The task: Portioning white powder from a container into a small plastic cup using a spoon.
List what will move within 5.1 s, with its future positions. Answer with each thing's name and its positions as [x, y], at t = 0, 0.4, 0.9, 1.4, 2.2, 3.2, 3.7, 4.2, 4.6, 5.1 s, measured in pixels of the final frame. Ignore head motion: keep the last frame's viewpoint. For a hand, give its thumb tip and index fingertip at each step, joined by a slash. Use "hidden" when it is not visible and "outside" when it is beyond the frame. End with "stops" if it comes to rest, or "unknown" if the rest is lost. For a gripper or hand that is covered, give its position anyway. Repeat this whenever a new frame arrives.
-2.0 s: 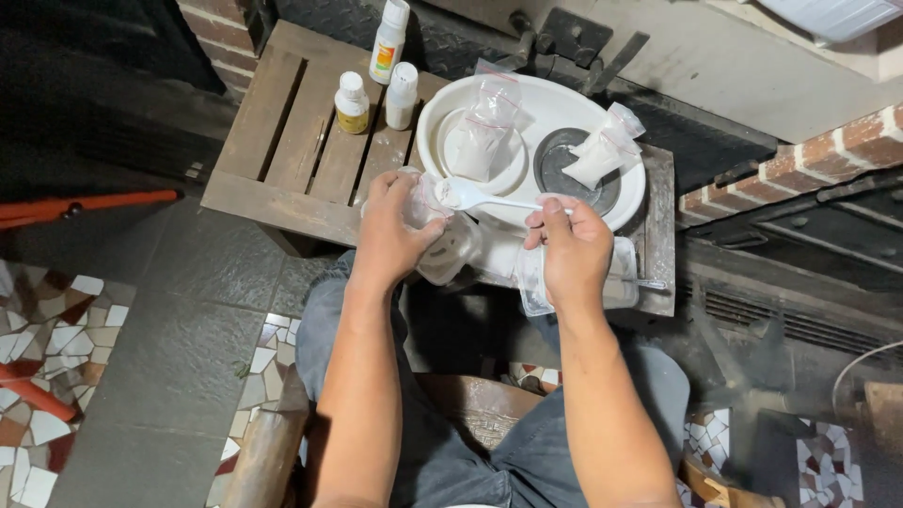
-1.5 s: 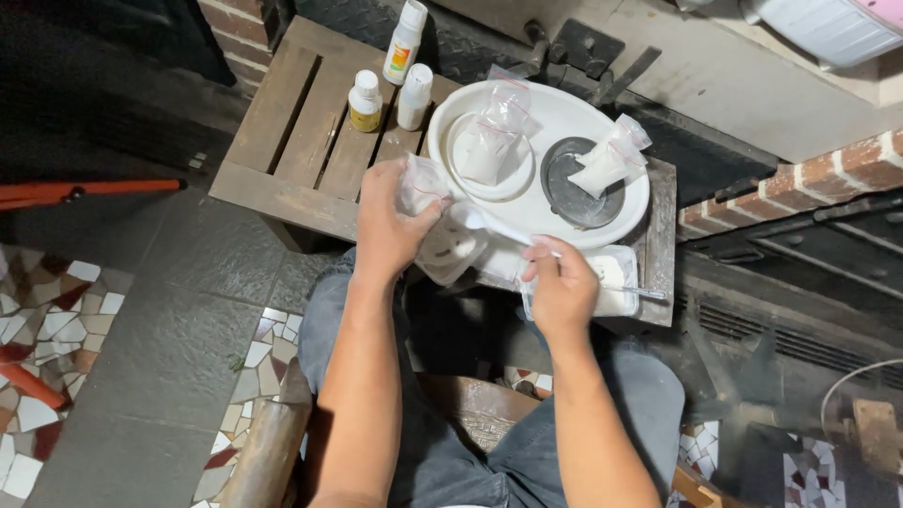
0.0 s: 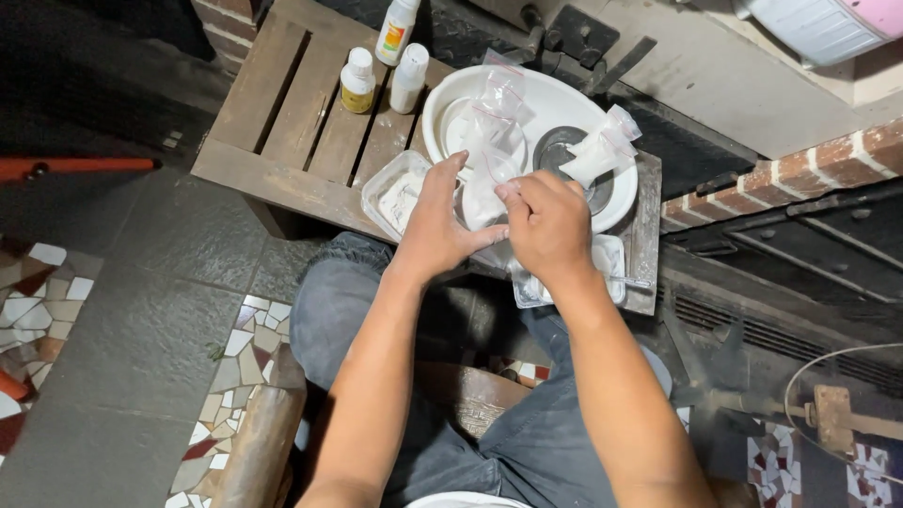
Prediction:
small clear zip bag of white powder: [484, 190] [486, 198] [482, 198] [528, 164] [475, 198] [436, 172] [418, 163] [404, 155] [391, 151] [386, 149]
white plastic spoon: hidden hidden hidden hidden hidden [467, 252] [467, 243] [456, 226] [441, 218] [442, 222]
left hand: [511, 232]/[464, 152] [508, 233]/[473, 159] [495, 230]/[481, 175] [511, 239]/[462, 153] [499, 223]/[474, 173] [467, 192]/[427, 133] [450, 181]/[413, 131] [433, 172]/[391, 123] [423, 162]/[379, 120] [417, 159]/[373, 117]
right hand: [500, 187]/[506, 196] [496, 200]/[495, 209] [495, 193]/[499, 206] [550, 152]/[551, 174] [482, 200]/[488, 207] [471, 256]/[494, 235] [480, 255]/[486, 264] [470, 236]/[473, 247] [442, 222]/[449, 229] [444, 225]/[449, 224]

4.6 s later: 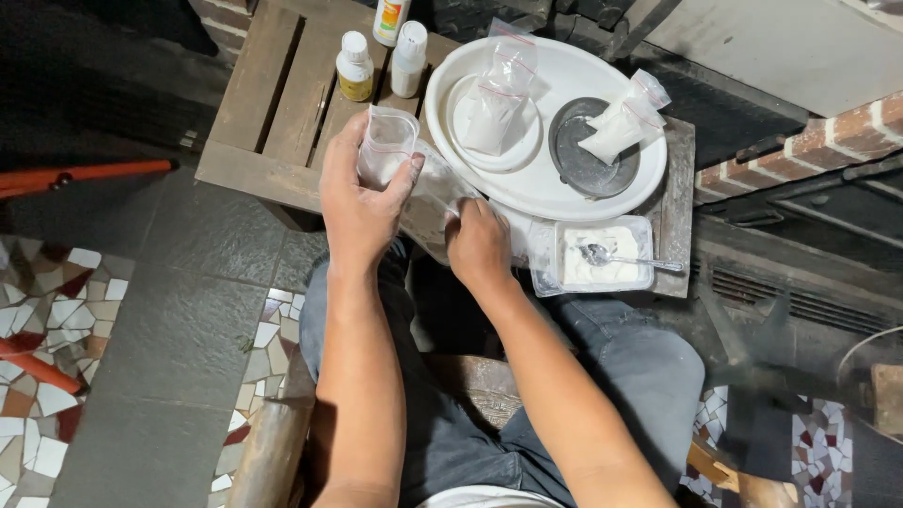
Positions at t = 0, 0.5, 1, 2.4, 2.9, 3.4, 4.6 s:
small clear zip bag of white powder: [385, 147] [380, 145] [407, 156] [407, 155] [408, 155] [413, 159] [399, 152]
white plastic spoon: [450, 209] [451, 213] [516, 214] [476, 220] [480, 218] [509, 214] [474, 219]
left hand: [420, 157]/[370, 114] [413, 153]/[363, 111] [443, 169]/[398, 119] [435, 173]/[387, 121] [436, 171]/[386, 120] [438, 181]/[395, 127] [432, 164]/[379, 119]
right hand: [451, 213]/[459, 220] [453, 217]/[459, 215] [543, 236]/[548, 232] [490, 227]/[495, 231] [493, 222]/[498, 231] [538, 234]/[545, 233] [490, 228]/[496, 228]

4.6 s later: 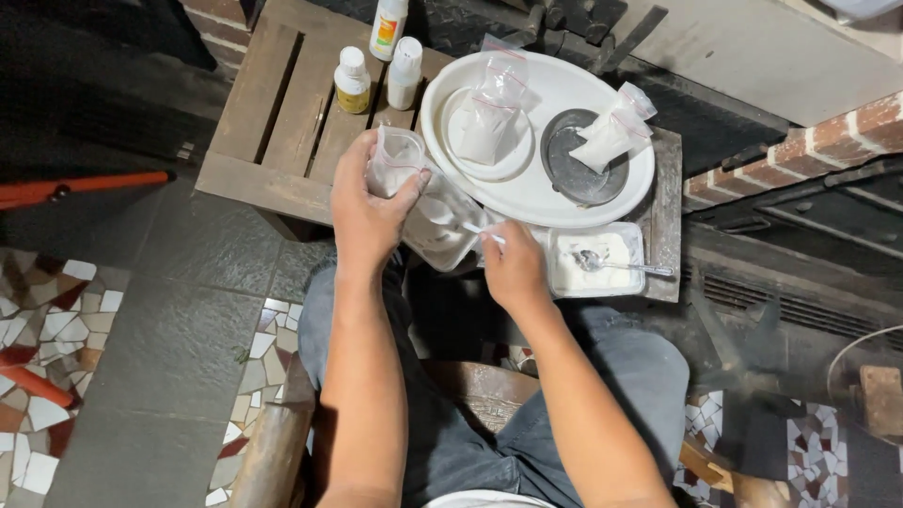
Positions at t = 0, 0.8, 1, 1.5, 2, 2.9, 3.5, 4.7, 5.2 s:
small clear zip bag of white powder: [397, 161] [391, 159] [391, 159] [420, 174] [431, 180] [391, 161] [386, 161] [398, 162] [404, 164]
white plastic spoon: [470, 226] [459, 205] [471, 213] [500, 190] [483, 200] [453, 208] [463, 203] [502, 215] [479, 235]
left hand: [429, 173]/[377, 130] [423, 169]/[371, 129] [423, 171]/[370, 131] [451, 194]/[412, 143] [458, 203]/[423, 150] [419, 170]/[369, 132] [418, 171]/[367, 132] [427, 176]/[381, 136] [431, 174]/[385, 136]
right hand: [486, 235]/[491, 235] [470, 214]/[472, 224] [480, 220]/[489, 229] [530, 208]/[539, 207] [510, 216]/[513, 223] [452, 208]/[460, 219] [475, 216]/[489, 225] [526, 233]/[537, 240] [484, 236]/[495, 251]

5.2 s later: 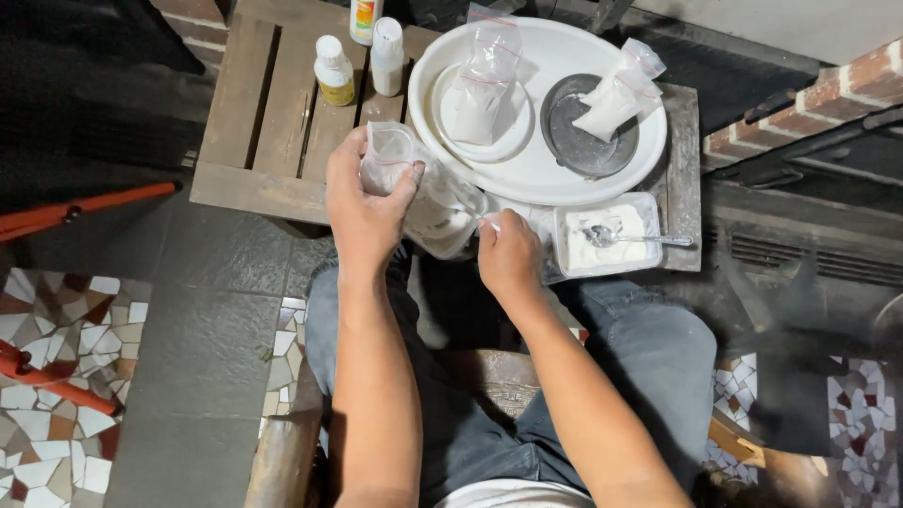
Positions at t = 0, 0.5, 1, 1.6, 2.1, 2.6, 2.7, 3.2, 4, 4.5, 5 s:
small clear zip bag of white powder: [388, 157] [387, 163] [405, 176] [409, 184] [360, 169] [365, 164] [362, 164] [359, 160] [388, 166] [410, 175] [403, 172]
white plastic spoon: [480, 220] [467, 219] [494, 192] [476, 199] [454, 230] [459, 199] [454, 196] [434, 184] [499, 191] [476, 183] [474, 190]
left hand: [417, 164]/[365, 129] [413, 174]/[370, 133] [430, 196]/[397, 147] [434, 201]/[405, 151] [389, 170]/[343, 136] [393, 171]/[343, 134] [392, 171]/[340, 134] [389, 169]/[341, 134] [409, 177]/[372, 137] [434, 194]/[407, 147] [421, 188]/[394, 143]
right hand: [485, 221]/[498, 236] [490, 235]/[495, 236] [531, 214]/[540, 212] [524, 224]/[527, 225] [480, 240]/[490, 244] [472, 208]/[485, 217] [467, 206]/[480, 214] [446, 193]/[461, 203] [538, 215]/[549, 213] [513, 201]/[528, 203] [514, 217]/[523, 215]

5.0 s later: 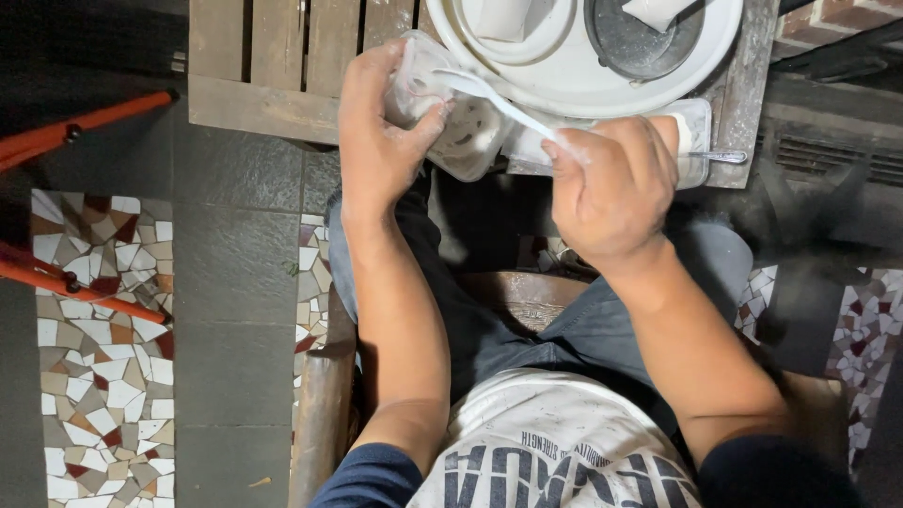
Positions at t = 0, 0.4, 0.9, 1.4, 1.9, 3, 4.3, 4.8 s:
small clear zip bag of white powder: [420, 82] [367, 71] [378, 72] [390, 73] [404, 75] [422, 82] stops
white plastic spoon: [508, 109] [484, 130] [462, 137] [486, 138] [532, 143] [536, 136] [499, 158] [500, 154]
left hand: [442, 102]/[409, 45] [398, 79]/[336, 32] [411, 80]/[355, 33] [420, 83]/[368, 33] [428, 92]/[385, 35] [438, 103]/[410, 46] [448, 108]/[422, 54] [448, 109]/[423, 53]
right hand: [554, 142]/[565, 139] [492, 138]/[500, 137] [483, 146]/[488, 150] [500, 145]/[505, 144] [568, 156]/[572, 153] [569, 153]/[576, 148] [515, 161]/[523, 160] [506, 155]/[512, 157]

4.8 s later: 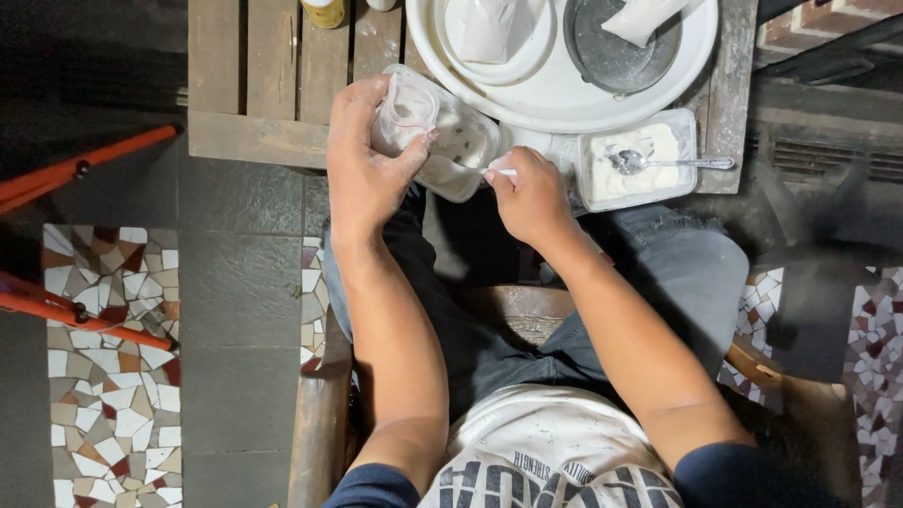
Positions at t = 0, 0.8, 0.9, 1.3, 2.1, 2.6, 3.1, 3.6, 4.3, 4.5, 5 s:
small clear zip bag of white powder: [406, 111] [410, 113] [412, 113] [410, 114] [339, 95] [309, 94] [315, 94] [324, 92] [336, 90] [336, 92] [345, 94]
white plastic spoon: [487, 171] [518, 117] [510, 110] [468, 130] [472, 164] [431, 141] [459, 159] [482, 141] [471, 176] [476, 176] [483, 172]
left hand: [427, 132]/[401, 81] [440, 134]/[401, 77] [443, 135]/[404, 80] [444, 138]/[403, 81] [378, 99]/[336, 65] [349, 93]/[288, 70] [353, 94]/[298, 69] [362, 94]/[307, 66] [373, 96]/[314, 64] [376, 97]/[313, 65] [386, 100]/[325, 62]
right hand: [492, 171]/[499, 173] [564, 123]/[571, 124] [549, 115]/[552, 116] [499, 145]/[509, 145] [486, 169]/[502, 179] [443, 137]/[444, 144] [493, 171]/[496, 174] [490, 168]/[491, 172] [499, 195]/[508, 213] [498, 188]/[493, 187] [512, 173]/[502, 179]

